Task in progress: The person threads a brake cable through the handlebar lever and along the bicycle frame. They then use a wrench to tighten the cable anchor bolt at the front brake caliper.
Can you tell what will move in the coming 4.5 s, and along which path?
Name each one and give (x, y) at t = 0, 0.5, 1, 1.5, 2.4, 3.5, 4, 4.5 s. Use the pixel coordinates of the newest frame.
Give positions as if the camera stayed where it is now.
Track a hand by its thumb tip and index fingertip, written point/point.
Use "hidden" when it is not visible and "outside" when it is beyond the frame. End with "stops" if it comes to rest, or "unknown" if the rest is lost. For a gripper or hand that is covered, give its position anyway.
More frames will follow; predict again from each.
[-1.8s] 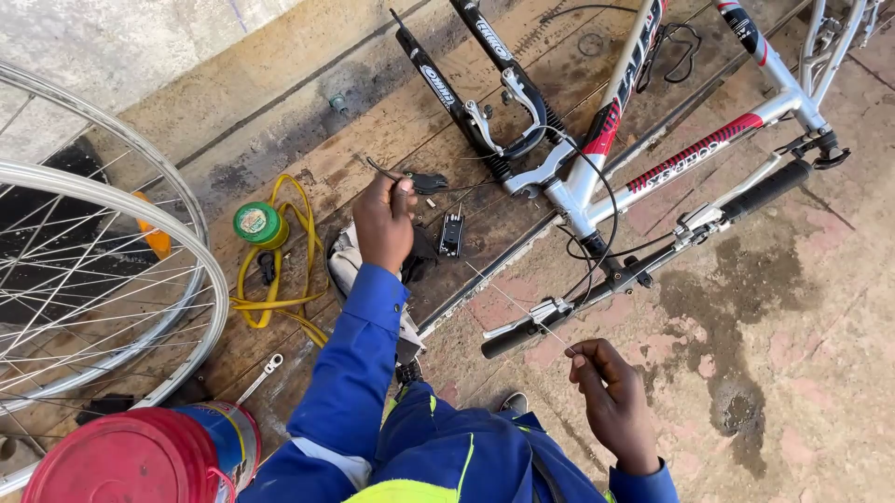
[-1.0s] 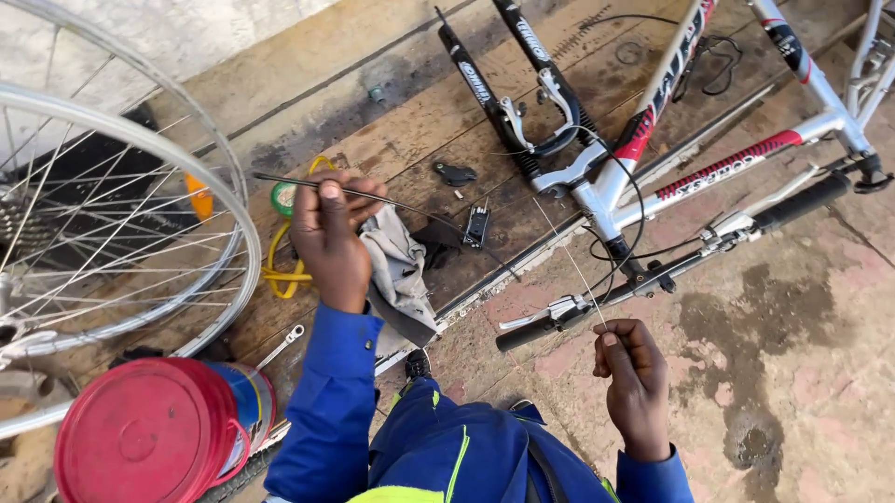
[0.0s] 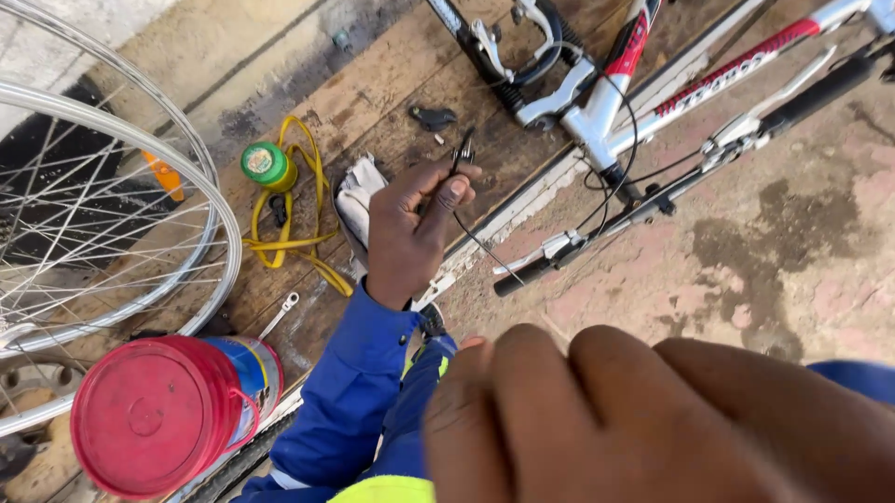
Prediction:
black cable housing: (461, 224) (420, 142) (441, 166) (481, 206) hidden (535, 266) (509, 251) (504, 274)
silver inner brake cable: (554, 327) (488, 305) (444, 290) (468, 261) (500, 222) (566, 263) (580, 252) (568, 267)
left hand: (460, 186)/(474, 170) (431, 162)/(446, 147) (376, 141)/(385, 119) (371, 179)/(383, 157) (522, 284)/(544, 267) (526, 274)/(539, 267) (480, 265)/(512, 237) (482, 279)/(520, 257)
right hand: (438, 495)/(407, 452) (104, 357)/(123, 329) (551, 267)/(519, 287) (661, 231)/(628, 207) (527, 275)/(508, 286) (538, 301)/(532, 287) (625, 273)/(611, 262) (617, 270)/(603, 261)

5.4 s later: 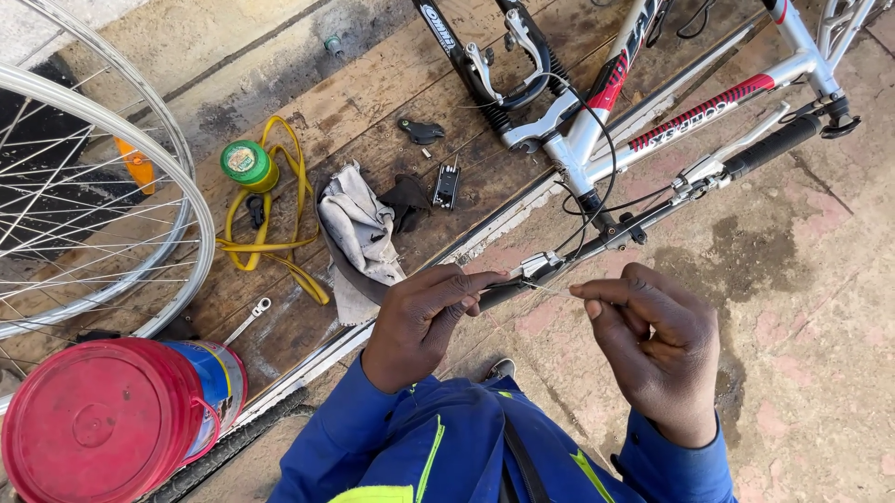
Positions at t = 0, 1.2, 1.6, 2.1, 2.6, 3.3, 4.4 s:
black cable housing: (489, 286) (508, 321) (491, 307) (490, 309) (493, 310) (536, 318) (472, 302)
silver inner brake cable: (545, 289) (521, 321) (544, 307) (551, 312) (553, 312) (558, 324) hidden
left hand: (463, 291)/(502, 274) (477, 325)/(513, 309) (457, 309)/(489, 300) (462, 311)/(490, 302) (459, 310)/(489, 297) (493, 317)/(526, 306) (394, 203)/(420, 184)
right hand: (591, 297)/(578, 288) (523, 327)/(529, 332) (574, 324)/(572, 318) (590, 322)/(588, 319) (591, 327)/(588, 324) (561, 324)/(556, 326) (602, 354)/(594, 344)

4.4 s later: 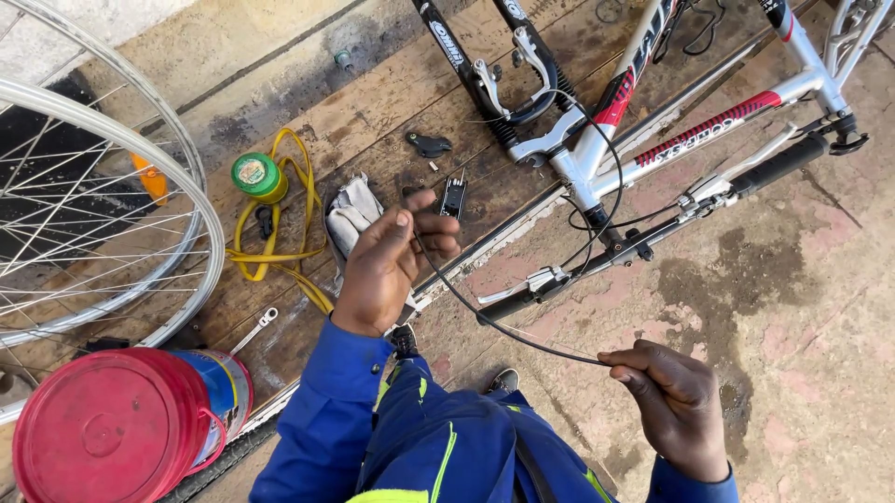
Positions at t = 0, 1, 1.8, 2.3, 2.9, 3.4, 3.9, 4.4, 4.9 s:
black cable housing: (482, 317) (518, 313) (525, 329) (516, 340) (530, 296) (587, 283) (606, 293) (581, 300) (596, 301)
silver inner brake cable: hidden (502, 340) hidden hidden hidden hidden (640, 319) (624, 318) (556, 352)
left hand: (407, 218)/(432, 199) (398, 204)/(410, 196) (436, 238)/(460, 246) (428, 255)/(467, 242) (446, 228)/(476, 228) (500, 310)/(532, 289) (585, 312)/(607, 268) (567, 289)/(563, 295) (571, 284)/(576, 300)
right hand: (613, 372)/(604, 361) (662, 393)/(648, 385) (660, 356)/(643, 359) (623, 366)/(602, 377) (623, 350)/(611, 356) (649, 329)/(633, 330) (654, 322)/(641, 321) (661, 325)/(646, 328) (608, 320)/(610, 293)

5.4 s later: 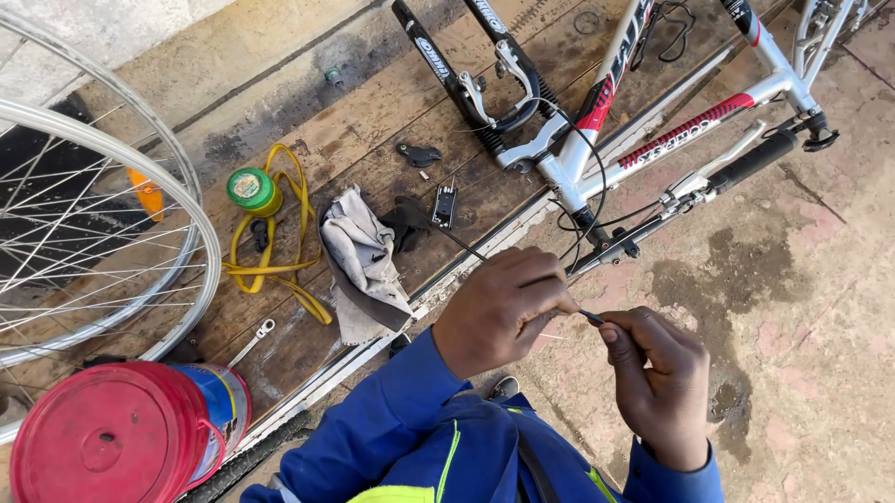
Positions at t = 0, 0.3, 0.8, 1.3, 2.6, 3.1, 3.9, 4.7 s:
black cable housing: (473, 251) (474, 259) (446, 280) (554, 386) outside outside outside hidden
silver inner brake cable: (551, 335) (558, 335) (570, 336) (534, 391) (251, 472) (257, 479) (462, 409) (625, 295)
small cable ferrule: hidden hidden hidden hidden outside hidden hidden (594, 267)
left hand: (560, 308)/(567, 310) (562, 312)/(564, 316) (534, 321)/(557, 314) (496, 385)/(512, 391) outside/(111, 481) (104, 435)/(103, 440) (449, 478)/(458, 451) (560, 247)/(576, 243)
right hand: (607, 326)/(598, 326) (598, 330)/(587, 328) (577, 369)/(564, 351) (553, 402)/(538, 386) outside outside (507, 470)/(492, 448) (673, 340)/(664, 315)

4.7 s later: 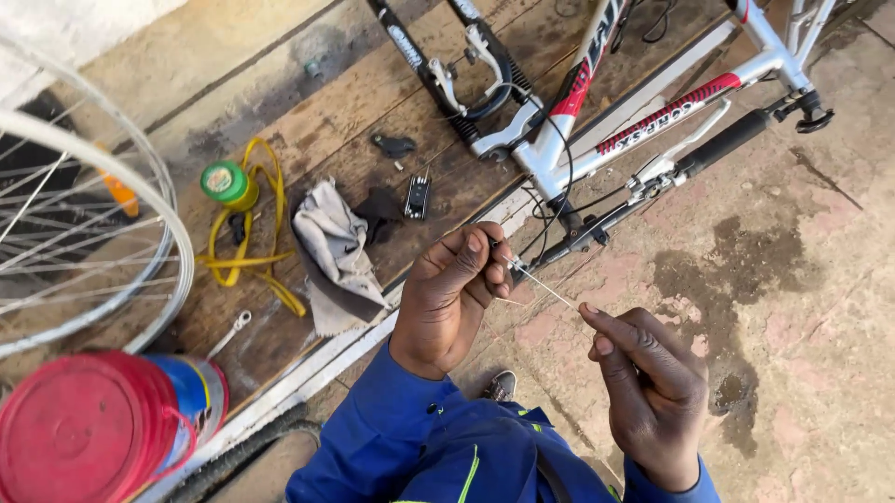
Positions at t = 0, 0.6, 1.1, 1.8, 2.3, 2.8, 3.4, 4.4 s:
silver inner brake cable: (548, 289) (505, 193) (498, 196) (490, 197) (497, 204) (487, 207) (485, 213) (475, 223)
small cable ferrule: (515, 261) (472, 163) (472, 159) (508, 198) (525, 219) (525, 232) (526, 241) (520, 246)
left hand: (481, 242)/(501, 237) (457, 160)/(478, 162) (463, 156)/(475, 160) (498, 193)/(511, 197) (525, 220)/(534, 223) (514, 224)/(518, 235) (518, 230)/(500, 254) (510, 240)/(523, 240)
right hand: (598, 336)/(588, 309) (554, 244)/(542, 219) (536, 242)/(537, 226) (529, 253)/(542, 241) (525, 245)/(523, 245) (543, 250)/(525, 240) (541, 257)/(525, 249) (529, 275)/(537, 250)

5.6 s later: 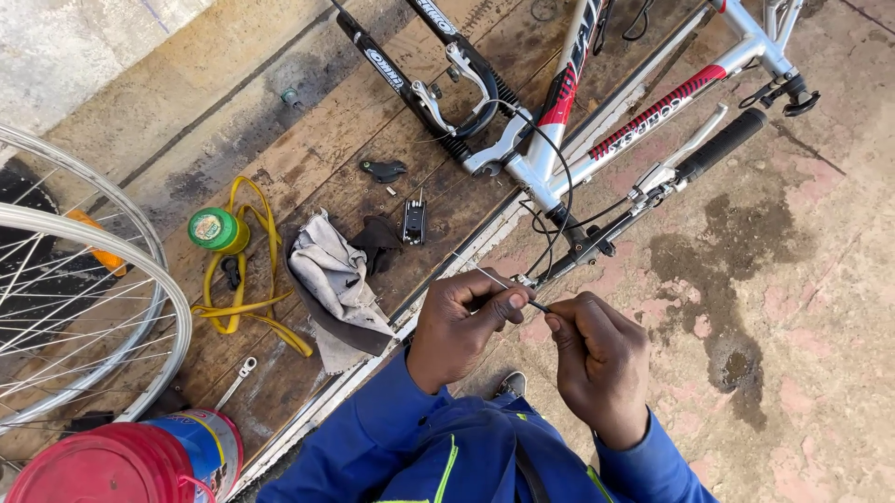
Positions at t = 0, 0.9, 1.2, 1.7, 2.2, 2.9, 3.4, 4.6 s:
black cable housing: (543, 309) (526, 334) (517, 332) (632, 329) (698, 332) (590, 338) (674, 318) (880, 342)
silver inner brake cable: (495, 279) (513, 328) (505, 327) (442, 262) (532, 342) (400, 274) (405, 336) (215, 380)
left hand: (519, 296)/(525, 315) (498, 339)/(508, 327) (479, 331)/(502, 322) (252, 217)/(259, 220) (531, 336)/(550, 350) (331, 320)/(326, 303) (349, 341)/(383, 319) (306, 394)/(317, 403)
right hand: (553, 311)/(549, 322) (540, 344)/(534, 340) (530, 344)/(526, 342) (645, 343)/(640, 337) (582, 330)/(573, 330) (614, 333)/(604, 330) (592, 341)/(579, 354) outside

